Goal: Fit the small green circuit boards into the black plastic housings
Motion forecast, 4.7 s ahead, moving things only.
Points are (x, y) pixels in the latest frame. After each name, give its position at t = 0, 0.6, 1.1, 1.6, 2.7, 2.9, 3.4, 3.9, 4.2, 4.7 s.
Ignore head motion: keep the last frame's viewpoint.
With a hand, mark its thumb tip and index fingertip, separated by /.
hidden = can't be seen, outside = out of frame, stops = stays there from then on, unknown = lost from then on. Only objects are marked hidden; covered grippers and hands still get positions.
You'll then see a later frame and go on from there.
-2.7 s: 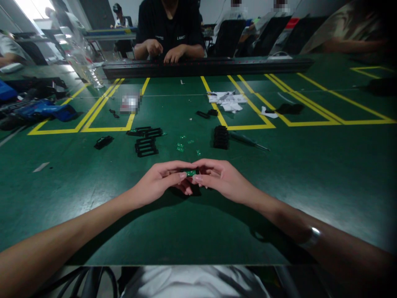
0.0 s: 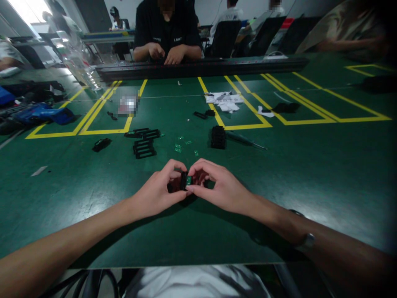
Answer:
left hand: (191, 192)/(187, 174) (193, 193)/(185, 173) (193, 194)/(188, 174) (193, 194)/(188, 174) (193, 195)/(190, 174) (193, 195)/(190, 173) (192, 194)/(190, 173) (189, 187)/(190, 172) (189, 186)/(193, 172) (188, 187)/(196, 170)
right hand: (189, 188)/(190, 180) (191, 179)/(187, 179) (190, 179)/(189, 176) (190, 177)/(191, 178) (190, 177)/(194, 180) (189, 178)/(193, 180) (188, 178)/(192, 179) (187, 179)/(192, 180) (189, 178)/(193, 180) (191, 177)/(195, 180)

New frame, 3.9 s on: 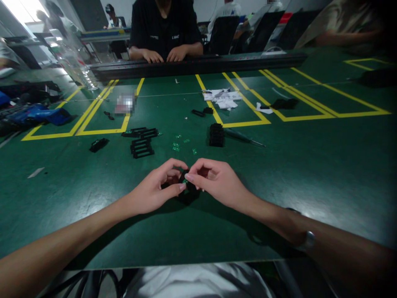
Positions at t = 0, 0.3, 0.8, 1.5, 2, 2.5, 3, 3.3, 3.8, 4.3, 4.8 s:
small green circuit board: (185, 180) (185, 180) (186, 179) (184, 175) (184, 175) (184, 175) (184, 174) (185, 174) (184, 174) stops
black plastic housing: (187, 183) (186, 182) (186, 182) (185, 180) (185, 180) (185, 179) (185, 178) (185, 178) (185, 178) stops
left hand: (187, 186)/(188, 171) (186, 185)/(191, 170) (186, 186)/(194, 169) (183, 181)/(194, 166) (183, 179)/(193, 165) (182, 178)/(193, 165) (183, 178)/(193, 163) (182, 178)/(192, 165) (182, 177)/(192, 164) (181, 177)/(191, 165) (181, 174)/(192, 165)
right hand: (185, 178)/(190, 179) (186, 176)/(191, 179) (188, 176)/(193, 178) (188, 173)/(191, 178) stops

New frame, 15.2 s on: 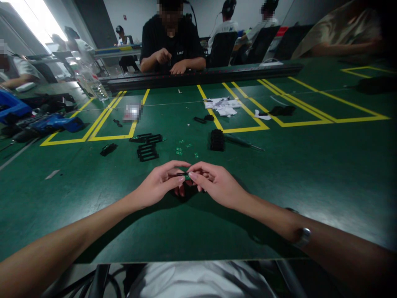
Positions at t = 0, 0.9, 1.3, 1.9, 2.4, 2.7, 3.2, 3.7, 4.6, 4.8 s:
left hand: (186, 179)/(192, 166) (186, 179)/(192, 168) (185, 174)/(189, 167) (186, 177)/(192, 167) (189, 184)/(193, 167) (189, 186)/(194, 170) stops

